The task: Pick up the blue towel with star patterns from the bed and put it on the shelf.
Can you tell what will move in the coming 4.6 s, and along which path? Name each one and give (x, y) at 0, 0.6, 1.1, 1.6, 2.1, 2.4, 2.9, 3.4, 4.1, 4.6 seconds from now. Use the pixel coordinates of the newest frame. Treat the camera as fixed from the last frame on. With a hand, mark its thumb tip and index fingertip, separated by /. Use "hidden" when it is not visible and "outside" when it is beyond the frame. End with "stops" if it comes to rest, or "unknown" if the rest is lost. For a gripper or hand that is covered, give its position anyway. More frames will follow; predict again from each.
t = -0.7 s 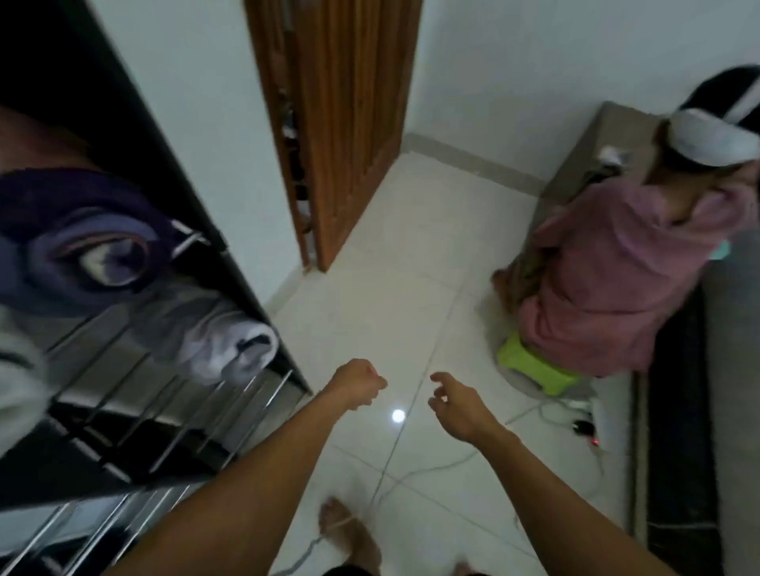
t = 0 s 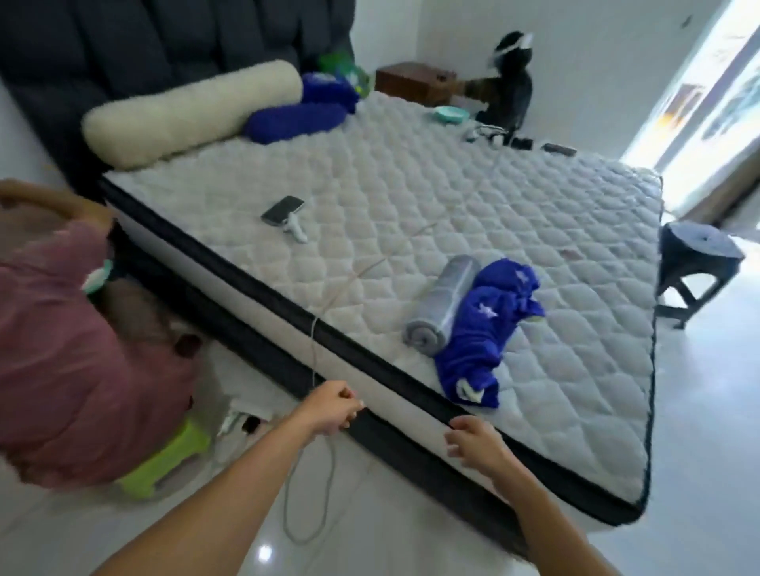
blue towel with white stars: (487, 327) (487, 327) (491, 312) (498, 310) (513, 283) (451, 332) hidden hidden hidden hidden
left hand: (361, 402)/(356, 405) (478, 366)/(459, 365) (497, 354)/(452, 364) (482, 361)/(461, 360) (487, 379)/(455, 370) (437, 455)/(349, 426) outside outside unknown
right hand: (446, 436)/(446, 428) (560, 387)/(565, 386) (513, 287)/(523, 301) (507, 291)/(517, 301) (511, 268)/(527, 254) (438, 319)/(453, 289) unknown

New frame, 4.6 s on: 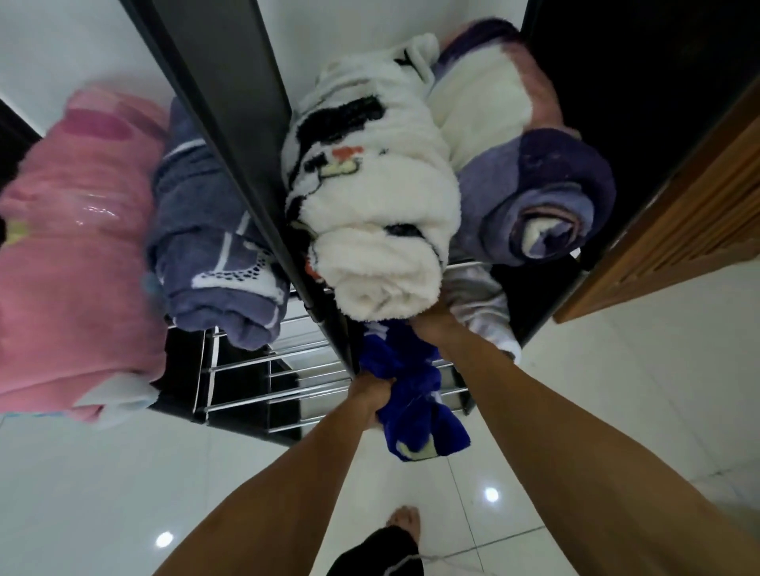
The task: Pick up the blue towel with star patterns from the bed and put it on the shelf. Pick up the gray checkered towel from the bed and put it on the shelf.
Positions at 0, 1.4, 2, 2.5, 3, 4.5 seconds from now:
blue towel with white stars: (410, 386) (382, 369) stops
left hand: (400, 381)/(395, 377) outside unknown
right hand: (411, 315)/(407, 308) outside unknown

